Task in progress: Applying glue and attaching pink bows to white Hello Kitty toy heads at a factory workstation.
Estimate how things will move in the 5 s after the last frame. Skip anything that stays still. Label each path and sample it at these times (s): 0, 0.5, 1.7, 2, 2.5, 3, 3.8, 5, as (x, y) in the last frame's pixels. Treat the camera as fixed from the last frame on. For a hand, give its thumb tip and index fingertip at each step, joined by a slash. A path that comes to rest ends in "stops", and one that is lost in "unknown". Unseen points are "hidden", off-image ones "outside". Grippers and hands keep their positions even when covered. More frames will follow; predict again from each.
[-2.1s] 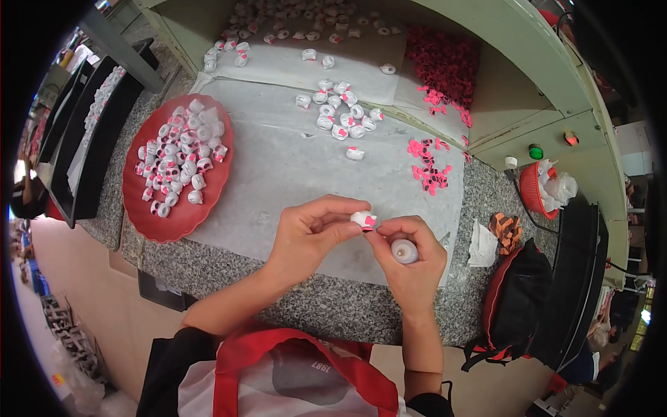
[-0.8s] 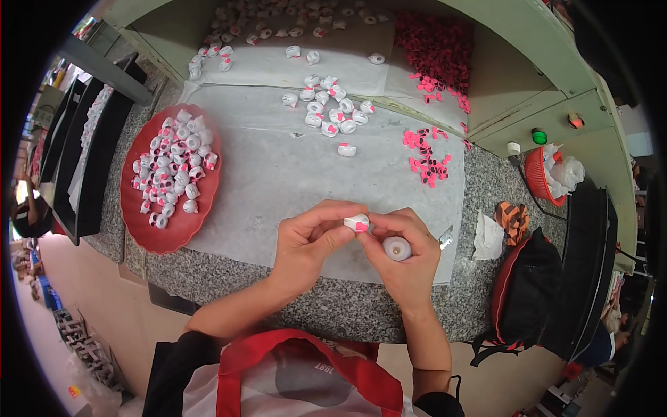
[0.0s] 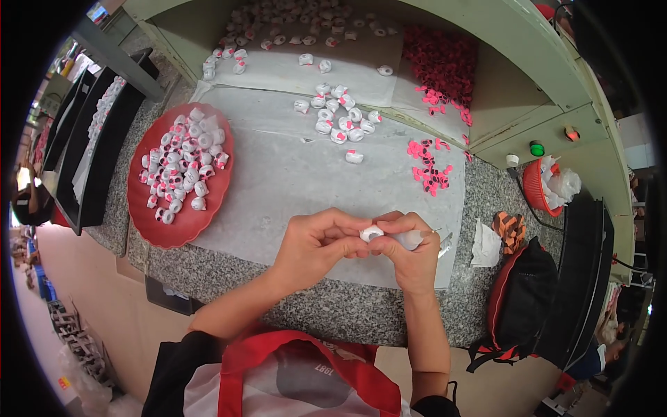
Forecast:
translucent glue bottle: (409, 239) (399, 233) (409, 287) (410, 284) (411, 286) (414, 289) (444, 194) (413, 246)
white Hello Kitty head: (371, 234) (345, 214) hidden hidden hidden hidden hidden hidden
white Hello Kitty head: (353, 156) (353, 156) (352, 220) (355, 222) (354, 220) (355, 220) (356, 221) (365, 223)
left hand: (358, 245)/(363, 223) (334, 223)/(338, 204) (350, 233)/(352, 202) (354, 233)/(356, 206) (349, 229)/(353, 203) (351, 236)/(352, 204) (355, 233)/(358, 203) (357, 240)/(367, 217)
right hand: (371, 242)/(381, 226) (363, 229)/(373, 220) (396, 279)/(412, 266) (394, 274)/(413, 265) (395, 275)/(409, 267) (398, 276)/(413, 270) (431, 190)/(439, 186) (378, 233)/(387, 227)

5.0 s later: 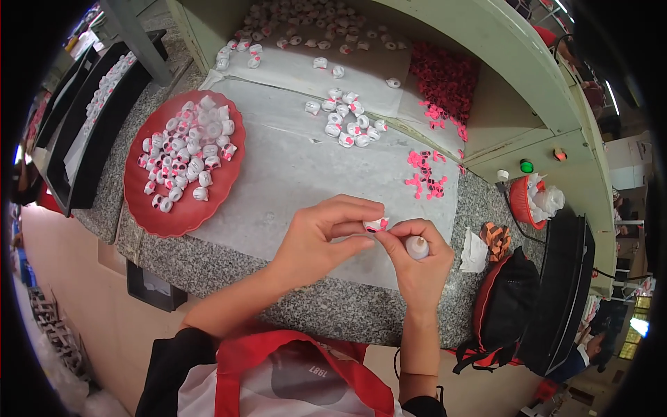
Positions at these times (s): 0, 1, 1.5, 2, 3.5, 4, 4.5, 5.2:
translucent glue bottle: (417, 247) (420, 250) (414, 241) (414, 242) (424, 255) (428, 240) (415, 223) (413, 283)
white Hello Kitty head: (375, 223) (382, 230) (379, 231) (379, 230) (381, 237) (243, 148) hidden hidden
white Hello Kitty head: (332, 129) (332, 129) (332, 129) (332, 129) (332, 129) (332, 129) (337, 141) (363, 217)
white Hello Kitty head: (346, 140) (346, 140) (346, 140) (346, 140) (346, 140) (346, 140) (353, 150) (359, 161)
left hand: (366, 239)/(377, 217) (368, 239)/(373, 212) (370, 242)/(373, 218) (372, 244)/(372, 223) (373, 245)/(383, 220) (247, 163)/(242, 138) (331, 149)/(334, 134) (357, 229)/(363, 201)
right hand: (384, 234)/(394, 228) (377, 243)/(393, 231) (379, 238)/(391, 229) (380, 235)/(389, 229) (386, 246)/(392, 232) (398, 231)/(407, 218) (407, 227)/(422, 207) (399, 274)/(417, 261)

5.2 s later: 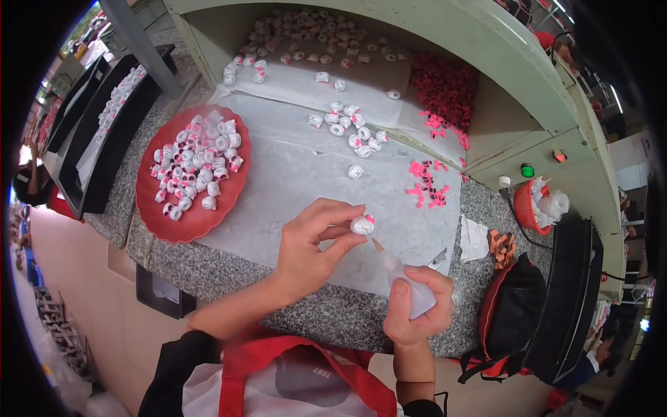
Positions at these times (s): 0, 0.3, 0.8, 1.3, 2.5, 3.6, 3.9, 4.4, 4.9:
translucent glue bottle: (410, 289) (410, 286) (408, 287) (411, 288) (428, 212) (411, 253) (403, 255) (372, 239) (370, 234)
small pink and black bow piece: hidden hidden hidden hidden hidden (370, 240) (369, 240) (342, 226) (340, 221)
left hand: (357, 237)/(362, 210) (357, 239)/(364, 212) (351, 237)/(362, 212) (355, 240)/(361, 213) (355, 234)/(358, 207) (362, 245)/(374, 222) (359, 243)/(369, 221) (333, 228)/(339, 210) (333, 216)/(337, 201)
right hand: (397, 280)/(414, 267) (396, 276)/(414, 267) (395, 276)/(409, 267) (397, 277)/(414, 267) (416, 208)/(425, 203) (382, 245)/(386, 239) (376, 242)/(384, 240) (356, 232)/(365, 221) (352, 232)/(359, 224)

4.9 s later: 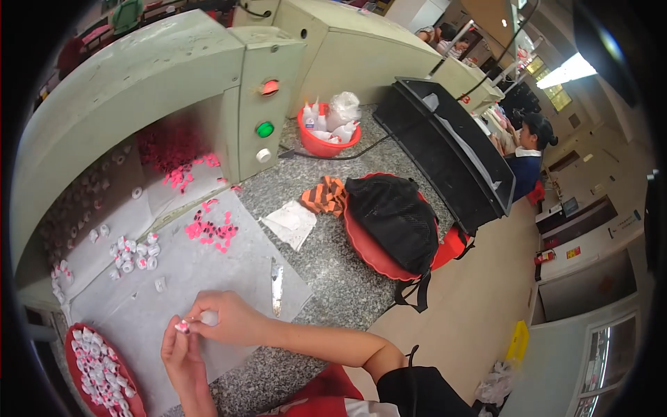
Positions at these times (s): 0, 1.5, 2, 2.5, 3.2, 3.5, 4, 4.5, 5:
translucent glue bottle: (207, 318) (220, 302) (218, 298) (222, 287) (233, 350) (232, 352) (236, 347) (238, 343) (249, 257)
white Hello Kitty head: (182, 326) (195, 319) hidden hidden hidden hidden hidden hidden hidden
white Hello Kitty head: (159, 284) (159, 284) (152, 273) (167, 330) (181, 327) (183, 327) (182, 325) stops
left hand: (180, 330)/(175, 314) (199, 328)/(190, 317) (148, 305)/(145, 287) (173, 333)/(165, 310) (190, 337)/(167, 319) stops
right hand: (194, 332)/(194, 321) (200, 317)/(198, 311) (207, 315)/(201, 294) (212, 296)/(211, 273) (223, 347)/(215, 336) (220, 348)/(214, 339) (224, 345)/(216, 336) (225, 340)/(221, 332) (241, 258)/(241, 248)

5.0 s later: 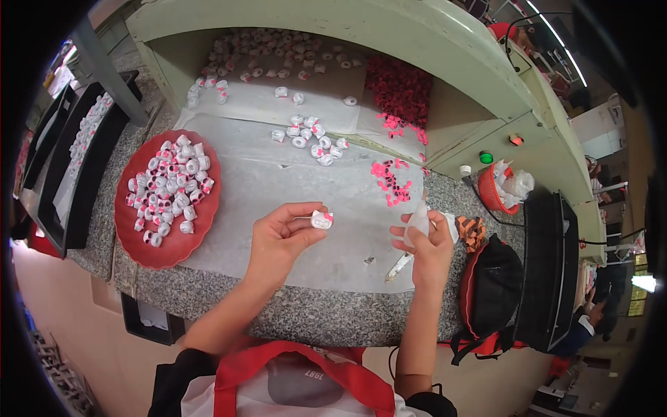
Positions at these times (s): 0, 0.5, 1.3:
translucent glue bottle: (417, 226) (394, 244) (384, 258)
white Hello Kitty head: (322, 220) (328, 225) (348, 241)
small pink and black bow piece: hidden (360, 230) (351, 248)
left hand: (321, 234)/(320, 207) (327, 238)/(326, 214) (339, 252)/(349, 233)
right hand: (414, 222)/(414, 214) (365, 236)/(367, 231) (350, 252)/(357, 238)

